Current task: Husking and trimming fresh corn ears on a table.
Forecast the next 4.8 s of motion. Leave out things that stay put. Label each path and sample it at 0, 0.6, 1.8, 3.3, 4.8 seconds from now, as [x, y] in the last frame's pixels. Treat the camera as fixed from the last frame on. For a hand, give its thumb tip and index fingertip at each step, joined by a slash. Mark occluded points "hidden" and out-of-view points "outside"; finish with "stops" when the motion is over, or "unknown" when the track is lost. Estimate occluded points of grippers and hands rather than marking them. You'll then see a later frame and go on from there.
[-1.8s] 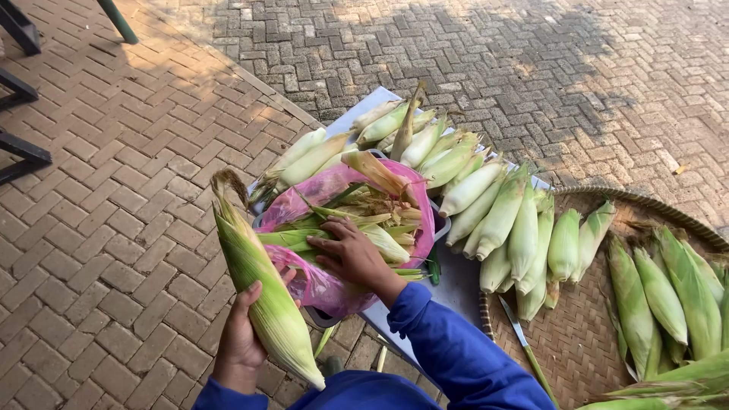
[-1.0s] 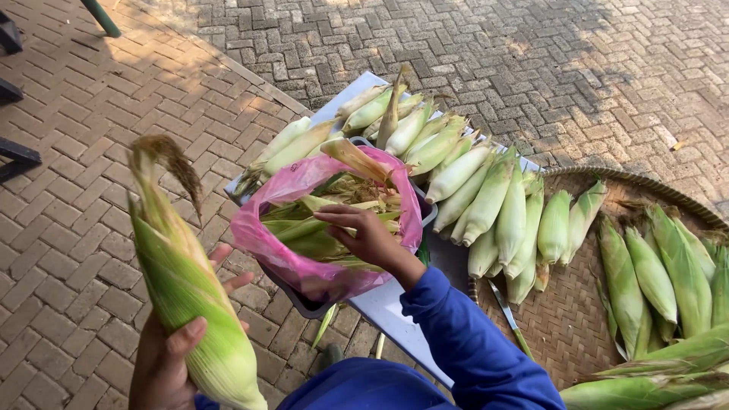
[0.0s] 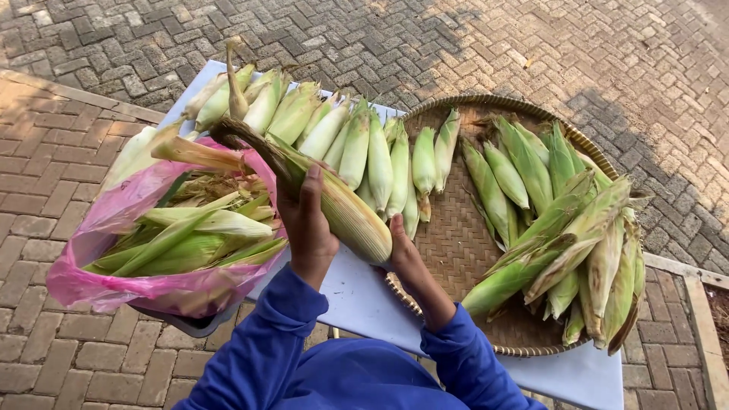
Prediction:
large green corn ear: [325, 199] [338, 263] [334, 377] [357, 290] [370, 235]
left hand: [310, 169]/[314, 165] [184, 285]/[289, 208] outside/[308, 364] [356, 306]/[343, 282] [366, 267]/[344, 248]
right hand: [400, 220]/[369, 247] [443, 225]/[418, 244] [375, 333]/[403, 354] [386, 244]/[402, 262] [387, 174]/[402, 192]

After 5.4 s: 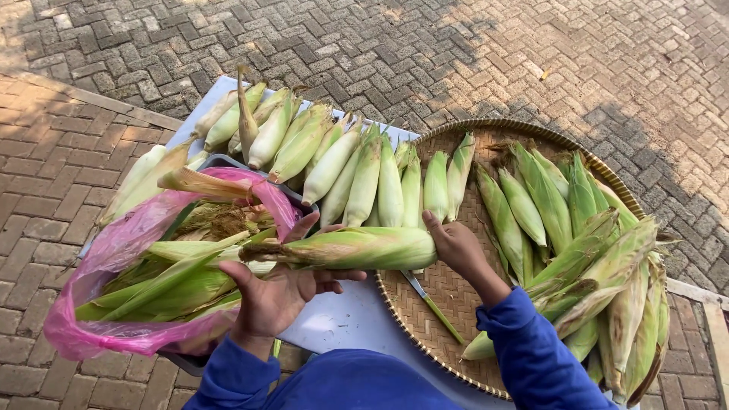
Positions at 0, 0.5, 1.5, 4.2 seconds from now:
large green corn ear: [347, 248] [316, 248] [350, 222] [39, 367]
left hand: [225, 257]/[316, 214] [227, 172]/[248, 207] [241, 120]/[266, 168] outside
right hand: [427, 215]/[434, 253] [370, 307]/[387, 264] [433, 287]/[427, 277] [266, 263]/[234, 241]

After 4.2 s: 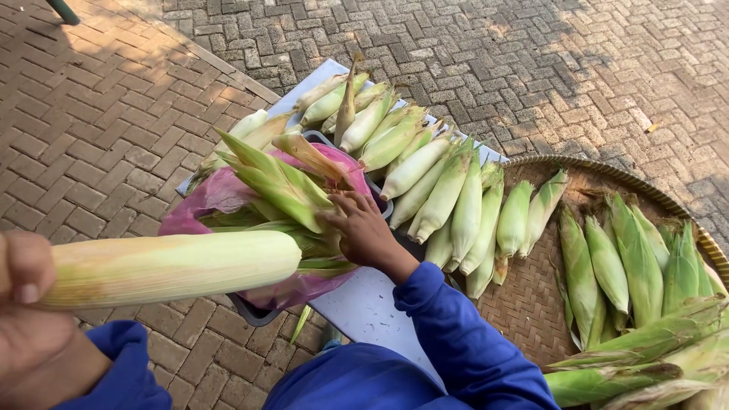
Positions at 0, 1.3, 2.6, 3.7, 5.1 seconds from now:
large green corn ear: [160, 268] [372, 302] [372, 299] [375, 294] [363, 300]
knife with green handle: hidden [477, 318] [400, 302] [386, 285] [421, 302]
whole peeled green corn husk: [279, 188] [296, 173] stops
left hand: outside/[3, 282] [388, 309]/[383, 288] [387, 301]/[378, 288] [387, 301]/[381, 289] [376, 311]/[373, 286]
right hand: [340, 238]/[319, 209] [479, 336]/[488, 328] [415, 332]/[405, 306] [397, 310]/[391, 291] [414, 331]/[425, 302]

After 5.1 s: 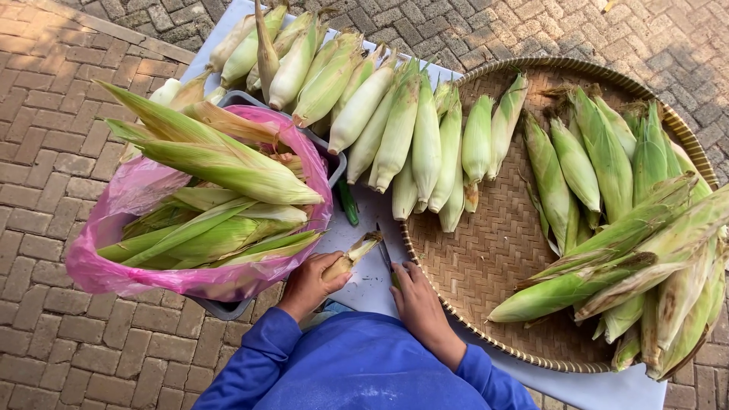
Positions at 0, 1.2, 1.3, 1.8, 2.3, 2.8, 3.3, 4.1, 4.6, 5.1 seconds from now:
large green corn ear: [334, 271] [293, 332] [299, 320] [299, 309] [306, 302] [315, 302] [312, 297] [293, 305] [263, 343] [185, 320]
knife with green handle: [388, 262] [362, 270] [362, 270] [374, 262] [375, 261] [342, 262] [343, 258] [387, 244] [387, 284] [387, 284]
brown corn tip with silk: [369, 240] hidden hidden [352, 242] [353, 242] [356, 240] [351, 234] [356, 237] hidden hidden
left hand: [349, 278]/[342, 254] [344, 324]/[344, 292] [344, 297]/[339, 278] [333, 269]/[325, 264] [336, 267]/[323, 261] [339, 264]/[326, 261] [339, 263]/[327, 259] [321, 288]/[319, 267] [289, 344]/[292, 299] [146, 304]/[171, 244]
right hand: [391, 288]/[396, 258] [358, 288]/[374, 310] [351, 265]/[362, 285] [385, 288]/[387, 256] [389, 284]/[390, 268] [366, 283]/[352, 262] [360, 278]/[352, 260] [393, 284]/[393, 253] [351, 248]/[335, 242] [268, 232]/[252, 215]

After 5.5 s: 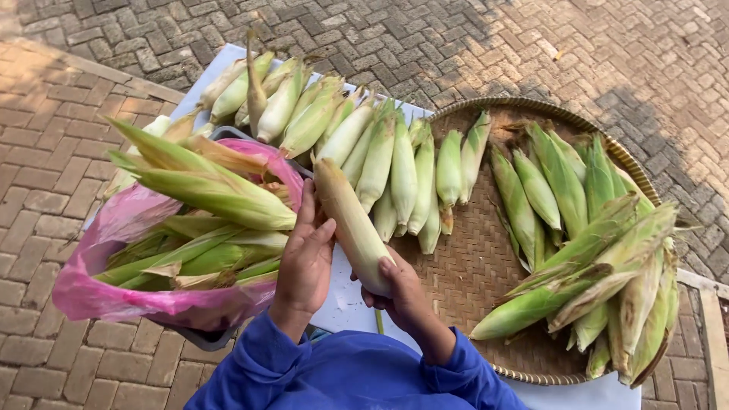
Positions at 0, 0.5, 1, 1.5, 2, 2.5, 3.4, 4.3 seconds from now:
large green corn ear: [353, 228] [449, 164] stops
corn ear with brown-streaked husk: [473, 155] [473, 155] [473, 150] [488, 186] [366, 229] [349, 254] [335, 258] [366, 350]
left hand: [328, 225]/[314, 180] [363, 269]/[371, 241] [344, 274]/[353, 255] [378, 257]/[390, 235] [363, 231]/[365, 206] [327, 269]/[339, 200] [307, 236]/[314, 223] [346, 370]/[316, 353]
right hand: [380, 264]/[362, 244] [441, 189]/[460, 170] [462, 189]/[470, 187] [506, 263]/[474, 250] [424, 266]/[393, 282] [398, 262]/[371, 302] [400, 261]/[387, 293] [406, 308]/[436, 334]

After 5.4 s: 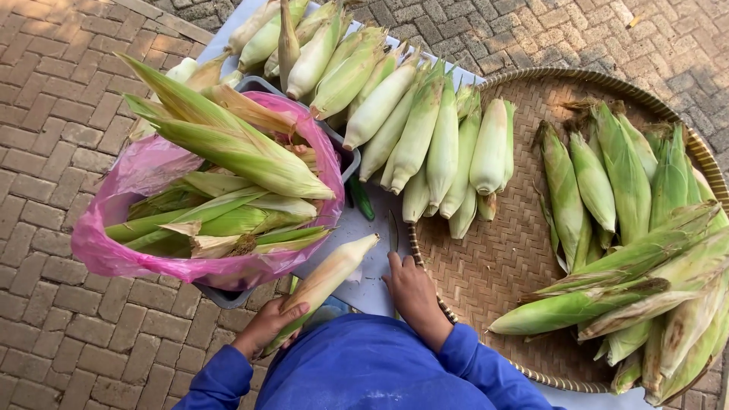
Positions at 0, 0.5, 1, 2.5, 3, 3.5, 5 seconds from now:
corn ear with brown-streaked husk: [321, 287] [322, 293] [350, 270] [362, 257] [364, 246] [367, 255] [365, 247]
knife with green handle: [395, 248] [392, 261] [385, 261] [398, 254] [391, 239] [399, 254] [393, 260]
left hand: [304, 304]/[304, 311] [308, 300]/[315, 310] [356, 299]/[349, 250] [370, 267]/[374, 242] [371, 261]/[371, 238] [375, 267]/[375, 244] [376, 248]/[371, 238]
right hand: [384, 277]/[393, 259] [401, 291]/[403, 274] [397, 289]/[402, 282] [401, 282]/[396, 261] [396, 277]/[394, 259] [401, 284]/[397, 267] [393, 279]/[399, 281]

